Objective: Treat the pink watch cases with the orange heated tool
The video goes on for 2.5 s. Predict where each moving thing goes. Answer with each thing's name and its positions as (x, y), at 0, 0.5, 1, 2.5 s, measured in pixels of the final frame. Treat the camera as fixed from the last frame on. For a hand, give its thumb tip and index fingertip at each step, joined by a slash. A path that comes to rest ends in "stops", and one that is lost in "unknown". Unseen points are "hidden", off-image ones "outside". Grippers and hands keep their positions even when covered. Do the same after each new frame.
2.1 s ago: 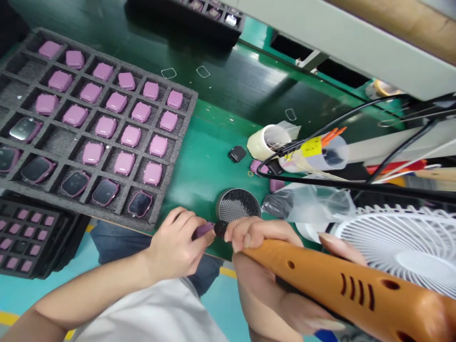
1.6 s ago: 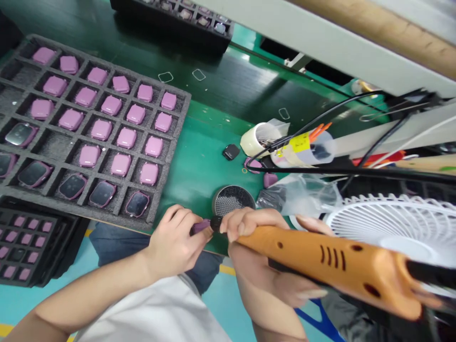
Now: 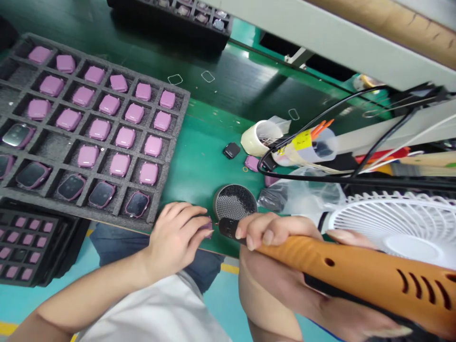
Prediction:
orange electric hand tool: (356, 272) (354, 281) (355, 283) (342, 266)
right hand: (446, 332)/(338, 232) outside/(343, 247) outside/(337, 247) (437, 331)/(334, 232)

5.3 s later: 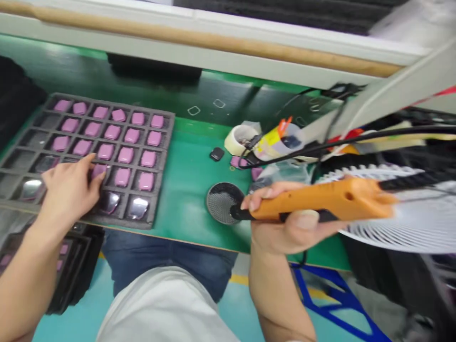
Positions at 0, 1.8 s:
pink watch case: (98, 171) (205, 227)
left hand: (103, 170)/(97, 156) (206, 236)/(217, 228)

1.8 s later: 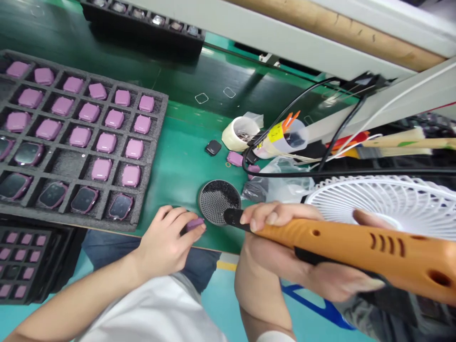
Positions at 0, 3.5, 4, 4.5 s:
orange electric hand tool: (346, 245) hidden (278, 234) hidden

